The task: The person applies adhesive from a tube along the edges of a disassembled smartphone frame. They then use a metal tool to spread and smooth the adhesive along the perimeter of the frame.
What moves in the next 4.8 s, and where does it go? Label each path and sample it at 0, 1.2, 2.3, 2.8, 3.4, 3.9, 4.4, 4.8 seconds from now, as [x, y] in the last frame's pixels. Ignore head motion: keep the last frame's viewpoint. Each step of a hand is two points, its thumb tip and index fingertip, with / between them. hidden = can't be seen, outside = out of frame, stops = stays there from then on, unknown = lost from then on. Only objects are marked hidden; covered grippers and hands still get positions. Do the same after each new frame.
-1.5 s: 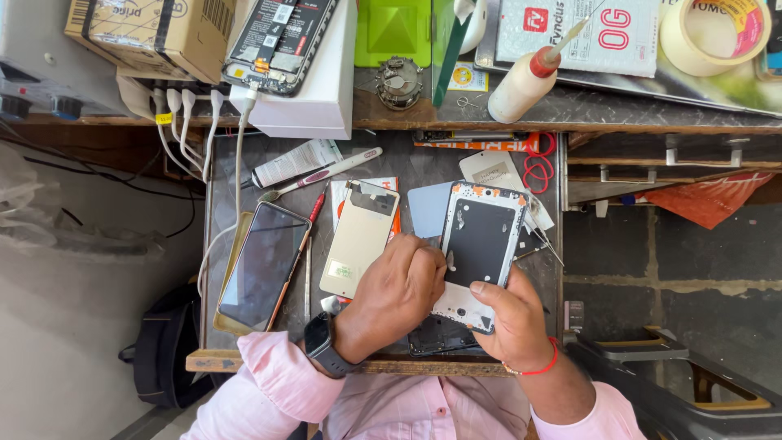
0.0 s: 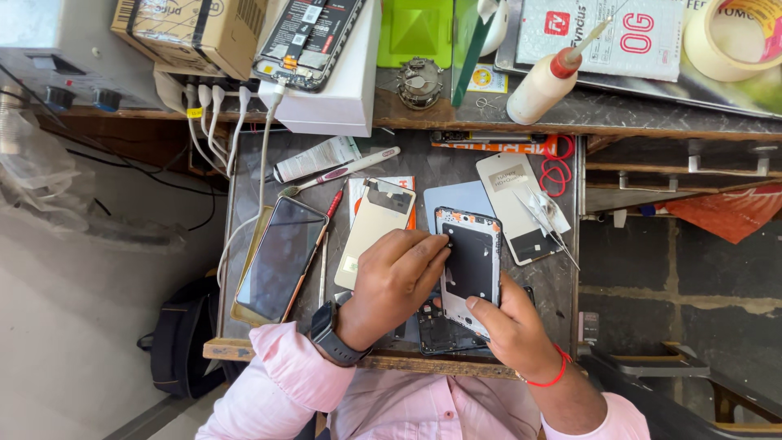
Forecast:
white smartphone frame with black centre: [468, 269] [464, 273] [457, 274] [454, 275] [478, 269] [517, 277] [516, 282] [555, 240]
left hand: [445, 253]/[443, 236] [439, 254]/[441, 248] [448, 271]/[441, 261] [450, 273]/[449, 265] [445, 278]/[424, 280] [397, 229]/[377, 245] [387, 225]/[374, 226] [350, 219]/[342, 208]
right hand: [471, 300]/[454, 270] [470, 306]/[456, 272] [464, 308]/[450, 278] [456, 315]/[441, 288] [485, 298]/[462, 267] [514, 313]/[495, 255] [584, 297]/[500, 264] [613, 274]/[548, 213]

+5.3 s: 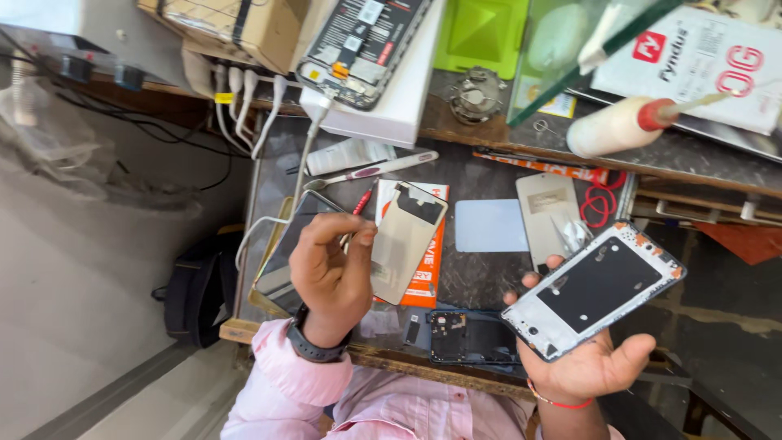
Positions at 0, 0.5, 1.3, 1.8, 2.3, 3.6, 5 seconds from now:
white smartphone frame with black centre: [594, 290] [614, 310] [562, 364] [548, 343] [597, 345] [558, 352] [482, 409]
white and black adhesive tube: [348, 155] [348, 155] [447, 245] [494, 303] [540, 294] [422, 312] [427, 342]
left hand: [364, 229]/[356, 222] [310, 185]/[304, 136] [401, 274]/[387, 269] [445, 316]/[432, 310] [457, 294]/[450, 296] [354, 254]/[437, 273] [440, 370]/[419, 354]
right hand: [657, 345]/[589, 260] [677, 378]/[611, 278] [617, 425]/[560, 298] [598, 407]/[550, 287] [656, 409]/[596, 308] [615, 389]/[539, 307] [569, 384]/[443, 390]

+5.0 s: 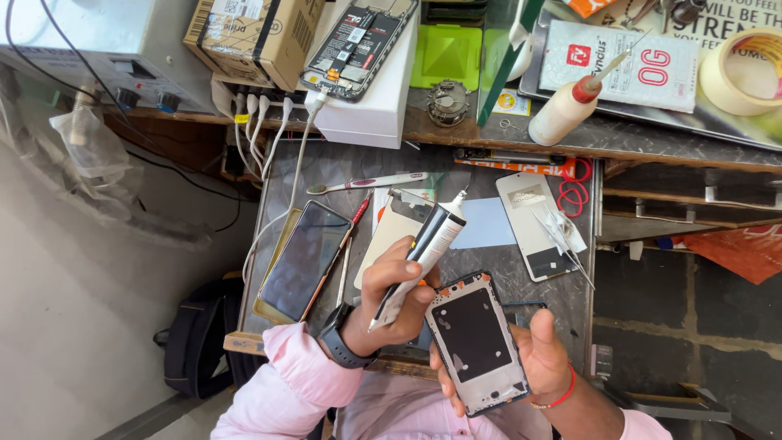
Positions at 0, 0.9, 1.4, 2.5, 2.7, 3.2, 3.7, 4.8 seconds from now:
white smartphone frame with black centre: [478, 343] [483, 347] [483, 345] [472, 324] [472, 323] [482, 323] [484, 328] [559, 293]
white and black adhesive tube: [419, 262] [435, 275] [437, 269] [432, 247] [432, 247] [419, 251] [423, 253] [331, 258]
left hand: [433, 290]/[411, 265] [437, 291]/[429, 289] [443, 289]/[436, 277] [437, 266]/[436, 230] [437, 265]/[436, 229] [441, 272]/[423, 232] [447, 277]/[431, 231] [283, 260]/[328, 232]
right hand: [553, 309]/[442, 332] [558, 303]/[443, 337] [557, 303]/[444, 335] [536, 323]/[443, 308] [538, 323]/[442, 304] [567, 303]/[450, 305] [570, 308]/[453, 308] [625, 300]/[553, 250]

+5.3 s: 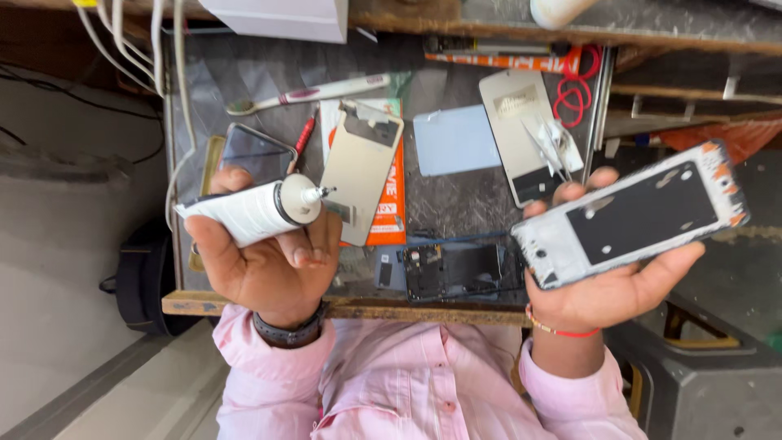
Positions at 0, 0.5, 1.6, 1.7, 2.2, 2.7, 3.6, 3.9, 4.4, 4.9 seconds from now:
white smartphone frame with black centre: [629, 214] [678, 223] [528, 234] [529, 235] [522, 238] [521, 249] [515, 270] stops
white and black adhesive tube: [250, 214] [265, 204] [168, 200] [173, 199] [198, 192] [242, 205] [480, 280] [482, 283] [476, 277] [482, 285]
left hand: [184, 229]/[245, 185] [203, 217]/[263, 180] [123, 249]/[164, 160] [127, 245]/[168, 161] [145, 233]/[200, 148] [189, 244]/[257, 171] [482, 313]/[483, 245] [488, 317]/[490, 248] [481, 305]/[481, 239] [485, 314]/[489, 250]
right hand: [699, 252]/[641, 198] [744, 266]/[692, 201] [592, 241]/[528, 197] [593, 240]/[527, 198] [588, 248]/[518, 199] [591, 253]/[514, 193] [572, 273]/[508, 217] [567, 274]/[507, 221] [567, 276]/[505, 222] [568, 279]/[501, 223]

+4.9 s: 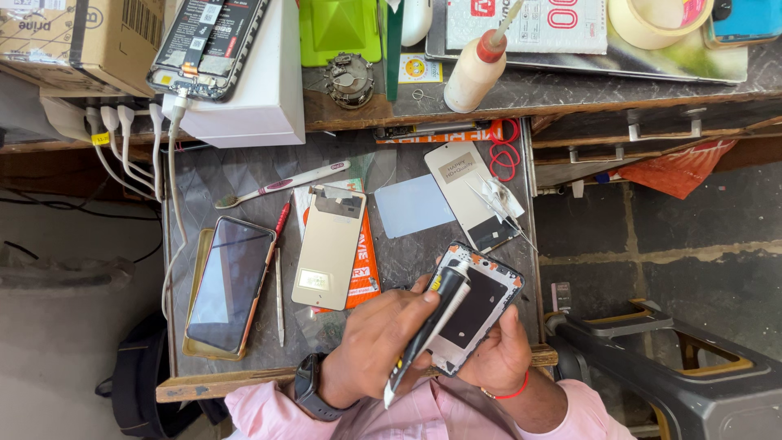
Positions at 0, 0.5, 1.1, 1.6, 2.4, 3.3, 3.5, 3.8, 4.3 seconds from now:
white and black adhesive tube: [430, 326] [429, 320] stops
left hand: [439, 353]/[430, 294] [435, 346]/[423, 289] [432, 339]/[420, 284] [431, 338]/[420, 281] [420, 331]/[413, 281] [423, 333]/[417, 283] [422, 334]/[417, 283] [418, 334]/[419, 284] [414, 332]/[419, 283]

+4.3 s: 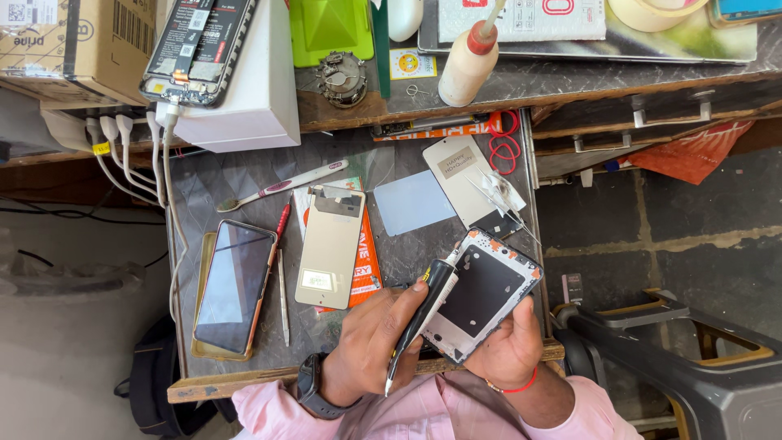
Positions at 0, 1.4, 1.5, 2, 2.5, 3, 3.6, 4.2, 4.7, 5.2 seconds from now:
white smartphone frame with black centre: [480, 295] [490, 292] [491, 293] [496, 291] [502, 288] [509, 287] [519, 285] [523, 284] stops
white and black adhesive tube: [422, 315] [425, 319] [425, 320] [428, 320] [431, 321] [433, 322] [435, 323] [435, 324] [434, 324] [432, 332]
left hand: [413, 330]/[416, 281] [418, 332]/[420, 286] [418, 332]/[421, 285] [418, 333]/[425, 286] [419, 333]/[427, 288] [418, 336]/[430, 286] [420, 338]/[434, 288] [421, 338]/[435, 288] [419, 341]/[435, 292] [422, 345]/[433, 300]
right hand: [532, 298]/[468, 257] [542, 299]/[477, 248] [544, 299]/[477, 249] [549, 293]/[481, 250] [554, 289]/[489, 246] [565, 297]/[496, 244] [572, 295]/[503, 241] [579, 293]/[512, 239] [586, 296]/[522, 237] [582, 295]/[515, 238]

